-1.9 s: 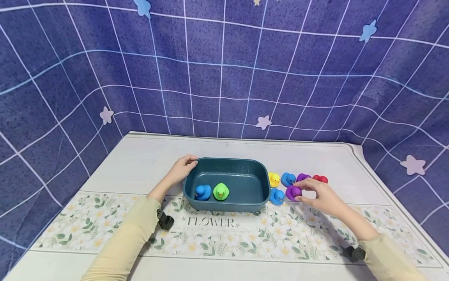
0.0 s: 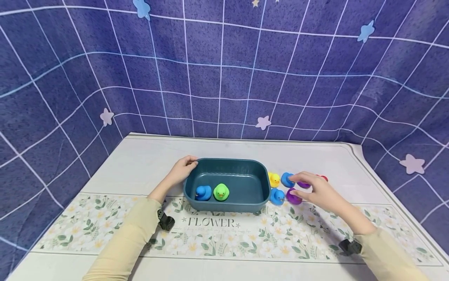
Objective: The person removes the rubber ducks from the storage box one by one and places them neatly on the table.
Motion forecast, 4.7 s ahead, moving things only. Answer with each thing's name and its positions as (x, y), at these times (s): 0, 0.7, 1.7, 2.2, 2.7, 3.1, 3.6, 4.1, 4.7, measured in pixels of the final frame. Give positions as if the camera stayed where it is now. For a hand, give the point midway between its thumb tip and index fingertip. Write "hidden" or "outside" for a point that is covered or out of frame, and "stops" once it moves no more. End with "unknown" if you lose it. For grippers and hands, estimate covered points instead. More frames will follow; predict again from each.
right hand: (285, 187) (260, 181) (228, 185) (217, 188) (213, 189) (213, 192) (215, 192) (215, 192) (217, 189)

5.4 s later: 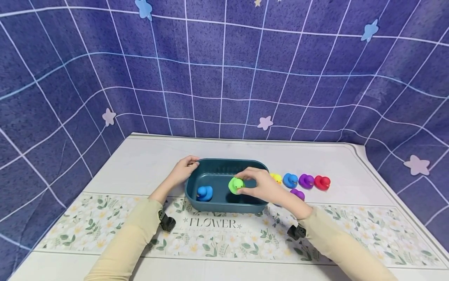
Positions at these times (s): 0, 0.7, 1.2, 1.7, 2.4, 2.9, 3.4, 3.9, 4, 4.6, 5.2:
green rubber duck: (236, 185) (250, 184) (260, 184) (267, 185) (277, 186) (283, 188) (287, 192) (296, 191) (297, 191) (306, 190) (312, 192)
right hand: (231, 186) (245, 184) (255, 184) (263, 184) (274, 186) (280, 189) (285, 192) (293, 191) (294, 191) (303, 190) (309, 191)

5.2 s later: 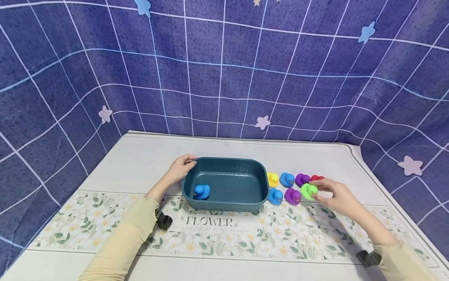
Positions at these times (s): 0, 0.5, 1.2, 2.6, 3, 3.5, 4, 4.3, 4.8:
right hand: (305, 190) (307, 194) (307, 195) (284, 180) (269, 179) (250, 181) (235, 180) (226, 180) (213, 183)

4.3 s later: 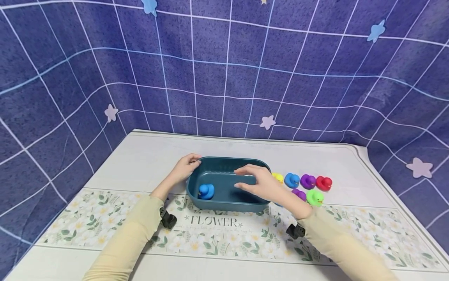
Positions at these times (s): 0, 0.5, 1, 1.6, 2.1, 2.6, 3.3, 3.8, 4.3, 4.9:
blue rubber duck: (206, 191) (206, 191) (206, 191) (206, 191) (206, 192) (206, 191) (207, 192) (206, 192) (207, 191) (215, 187)
right hand: (231, 180) (217, 182) (203, 185) (199, 186) (198, 187) (199, 187) (201, 190) (201, 190) (200, 192) (208, 187)

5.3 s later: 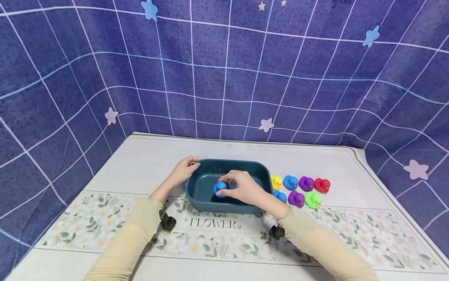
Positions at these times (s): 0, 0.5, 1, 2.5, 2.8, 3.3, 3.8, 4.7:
blue rubber duck: (220, 189) (232, 189) (244, 184) (275, 184) (279, 186) (289, 186) (296, 190) (308, 193)
right hand: (213, 188) (225, 187) (237, 184) (269, 182) (273, 184) (283, 184) (291, 190) (303, 193)

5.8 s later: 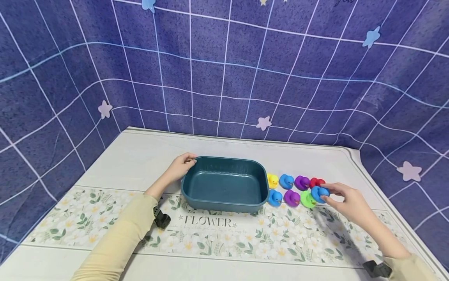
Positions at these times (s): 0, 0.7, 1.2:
right hand: (316, 192) (322, 195) (321, 200)

